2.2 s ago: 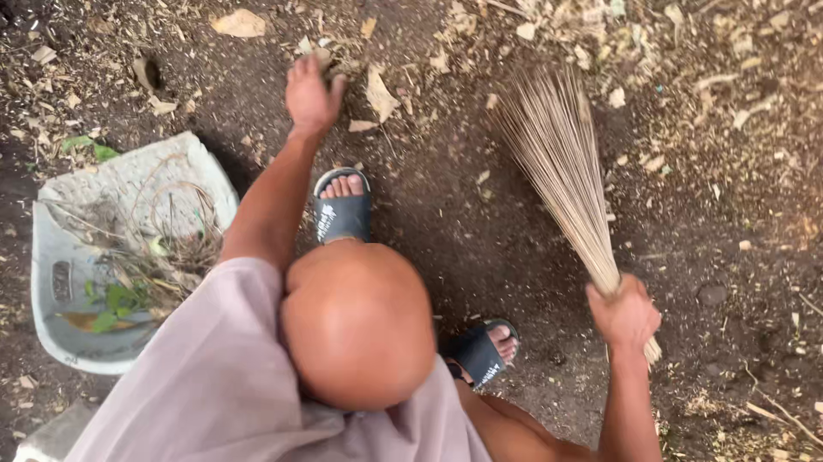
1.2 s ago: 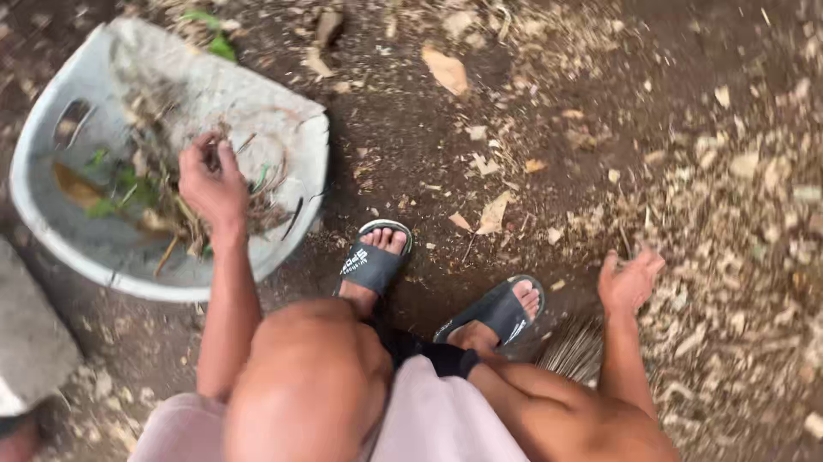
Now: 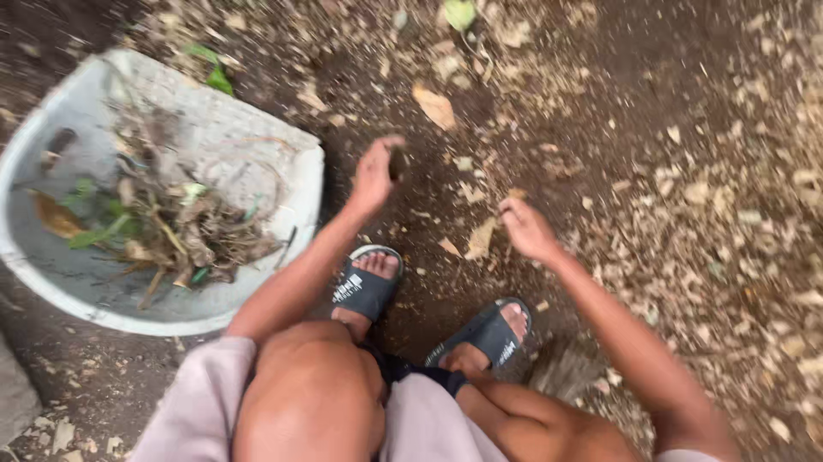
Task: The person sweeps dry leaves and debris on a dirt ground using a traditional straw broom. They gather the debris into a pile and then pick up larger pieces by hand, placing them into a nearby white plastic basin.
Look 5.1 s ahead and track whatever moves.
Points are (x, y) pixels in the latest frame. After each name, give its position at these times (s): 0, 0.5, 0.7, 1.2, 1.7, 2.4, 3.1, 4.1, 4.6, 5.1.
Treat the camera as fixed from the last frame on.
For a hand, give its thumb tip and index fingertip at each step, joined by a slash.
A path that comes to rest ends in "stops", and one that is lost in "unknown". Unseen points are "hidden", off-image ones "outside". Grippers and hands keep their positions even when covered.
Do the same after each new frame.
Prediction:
straw broom: (566, 370) (566, 370) (566, 370) (566, 370) (566, 370) (575, 388) (629, 344) (708, 461) (569, 377) (660, 348)
dark brown chunk: (395, 164) (251, 197) hidden hidden hidden hidden hidden hidden hidden hidden
round pale green leaf with stem: (459, 14) (456, 19) (333, 87) hidden hidden (165, 257) stops
left hand: (384, 147)/(400, 142) (251, 204)/(247, 190) (184, 236)/(175, 230) (214, 89)/(179, 46) (152, 159)/(165, 149) (383, 176)/(398, 162) (425, 203)/(437, 196) (479, 277)/(498, 276) (571, 357)/(584, 330) (505, 349)/(518, 342)
right hand: (509, 212)/(503, 213) (473, 56)/(482, 52) (382, 107)/(379, 105) (330, 216)/(317, 194) (595, 327)/(612, 321) (574, 380)/(598, 375) (602, 360)/(622, 369) (662, 451)/outside (576, 387)/(567, 373) (667, 345)/(658, 333)

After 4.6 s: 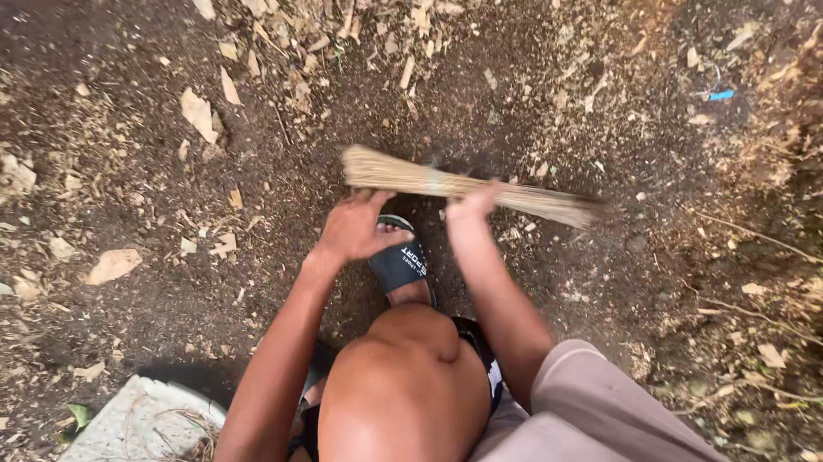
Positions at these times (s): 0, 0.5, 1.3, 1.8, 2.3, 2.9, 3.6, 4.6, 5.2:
straw broom: (476, 190) (443, 106) (367, 115) (449, 111) (522, 116) (332, 240) (198, 144) (28, 443) (12, 424)
white plastic basin: (148, 430) (148, 430) (148, 430) (148, 430) (148, 430) (148, 430) (148, 430) outside outside
left hand: (403, 229)/(389, 192) (381, 282)/(384, 262) (413, 270)/(424, 261) (405, 275)/(409, 269) (366, 279)/(356, 244) (122, 371)/(110, 379) (119, 388)/(86, 366) outside (72, 453)/outside
right hand: (501, 175)/(489, 171) (462, 77)/(455, 70) (384, 123)/(402, 93) (451, 124)/(485, 108) (531, 123)/(559, 107) (342, 254)/(348, 219) (309, 160)/(304, 143) (147, 366)/(124, 348) (155, 377)/(144, 355)

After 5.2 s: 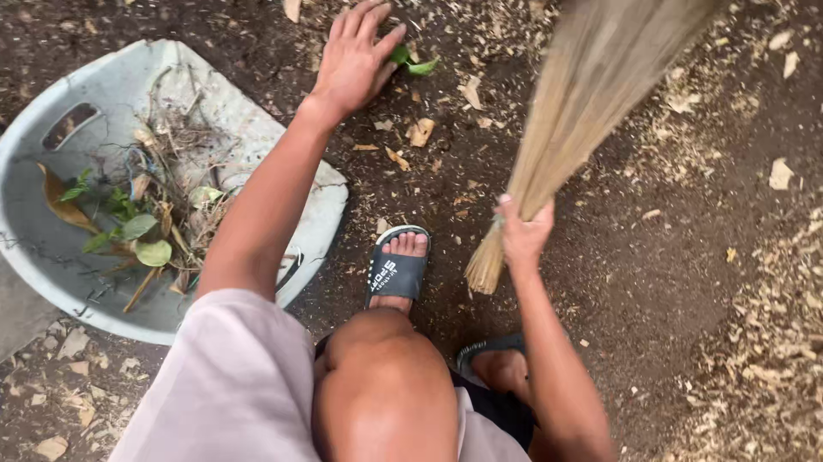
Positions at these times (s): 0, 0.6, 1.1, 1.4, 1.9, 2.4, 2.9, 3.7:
straw broom: (563, 135) (421, 165) (617, 217) (500, 145) (648, 136) (634, 153) (649, 222) (722, 295)
bright green leaf sprig: (411, 59) (111, 226) (147, 230) (147, 230) hidden hidden hidden hidden
left hand: (386, 66)/(390, 36) (97, 234)/(73, 233) (346, 112)/(309, 79) (381, 35)/(336, 2) (494, 176)/(489, 129) (492, 205)/(491, 168) (490, 186)/(491, 152) (717, 3)/outside
right hand: (504, 199)/(523, 187) (445, 234)/(467, 229) (572, 245)/(581, 253) (513, 216)/(531, 222) (614, 172)/(611, 172) (609, 188)/(606, 191) (615, 254)/(612, 260) (674, 295)/(663, 302)

